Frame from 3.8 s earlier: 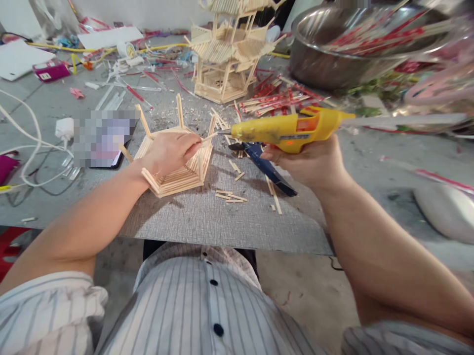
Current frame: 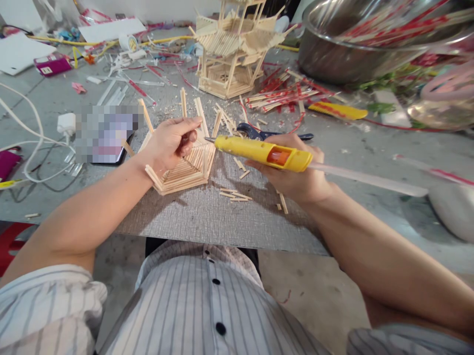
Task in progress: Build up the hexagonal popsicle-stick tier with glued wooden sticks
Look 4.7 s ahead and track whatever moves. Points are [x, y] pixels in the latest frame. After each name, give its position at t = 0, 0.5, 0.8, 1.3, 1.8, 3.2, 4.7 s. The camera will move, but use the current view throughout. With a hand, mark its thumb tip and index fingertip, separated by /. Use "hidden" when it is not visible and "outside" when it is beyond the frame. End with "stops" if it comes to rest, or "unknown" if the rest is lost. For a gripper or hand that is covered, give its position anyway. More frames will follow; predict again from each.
yellow hot glue gun: [265, 153] [265, 153] [268, 151] [269, 152] [317, 117] [307, 127] [276, 139]
left hand: [204, 112]/[199, 134] [202, 119]/[195, 130] [202, 118]/[195, 130] [202, 116]/[192, 129] [202, 120]/[193, 132] [201, 125]/[194, 133] [198, 121]/[190, 131]
right hand: [246, 161]/[255, 151] [246, 160]/[255, 151] [245, 163]/[255, 150] [245, 163]/[256, 148] [272, 138]/[290, 128] [267, 157]/[271, 152] [248, 161]/[254, 156]

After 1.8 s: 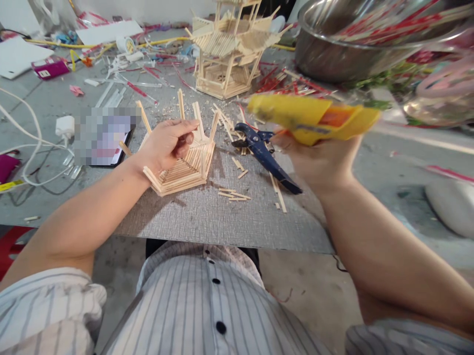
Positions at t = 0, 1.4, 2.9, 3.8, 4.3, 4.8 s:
yellow hot glue gun: [313, 116] [293, 129] [268, 140] [270, 138] [316, 109] [335, 101]
small wooden stick railing piece: [199, 122] [199, 128] [198, 123] [199, 124] [204, 148] [205, 152]
left hand: [200, 121]/[191, 133] [199, 126]/[192, 134] [196, 122]/[188, 132] [197, 125]/[192, 132] [203, 144]/[194, 153] [200, 149]/[194, 149]
right hand: [270, 137]/[287, 127] [264, 156]/[269, 151] [246, 161]/[251, 155] [249, 158]/[256, 152] [292, 129]/[289, 141] [309, 117]/[301, 126]

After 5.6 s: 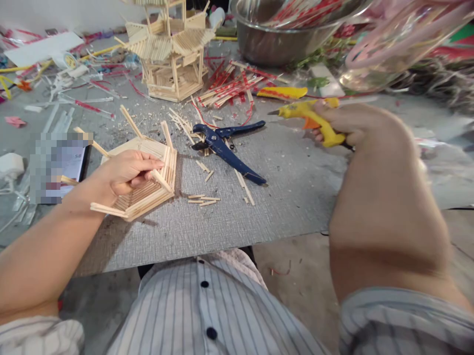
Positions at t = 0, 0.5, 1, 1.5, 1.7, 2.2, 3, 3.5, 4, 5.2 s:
yellow hot glue gun: [297, 118] [310, 120] [303, 120] stops
left hand: [162, 169]/[154, 173] [164, 169]/[153, 175] [166, 170]/[156, 175] [168, 169]/[162, 175] stops

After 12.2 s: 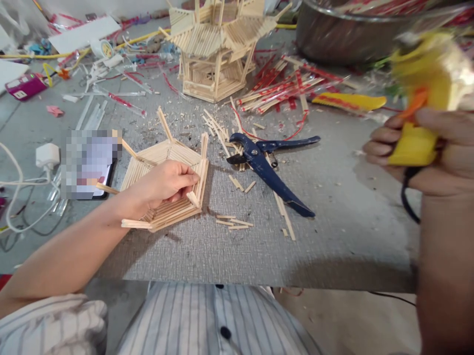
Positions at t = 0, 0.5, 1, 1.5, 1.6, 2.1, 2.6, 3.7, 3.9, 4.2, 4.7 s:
yellow hot glue gun: hidden [303, 152] [259, 167] [252, 173] [252, 174] [252, 174] [256, 173] [252, 176] [267, 172] [272, 173] [253, 184]

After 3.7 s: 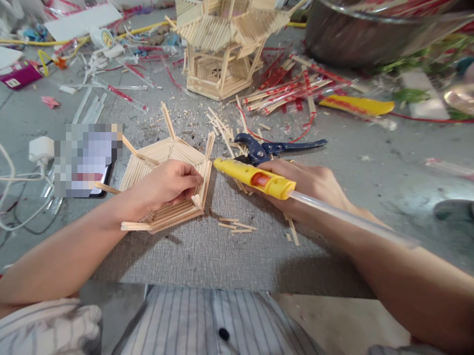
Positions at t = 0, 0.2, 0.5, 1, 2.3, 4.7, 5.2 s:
yellow hot glue gun: [256, 177] [272, 175] [278, 176] [259, 186] hidden [262, 190] hidden
right hand: [258, 185]/[253, 180] [255, 189]/[260, 185] [256, 208]/[269, 202] [251, 213]/[260, 212] unknown

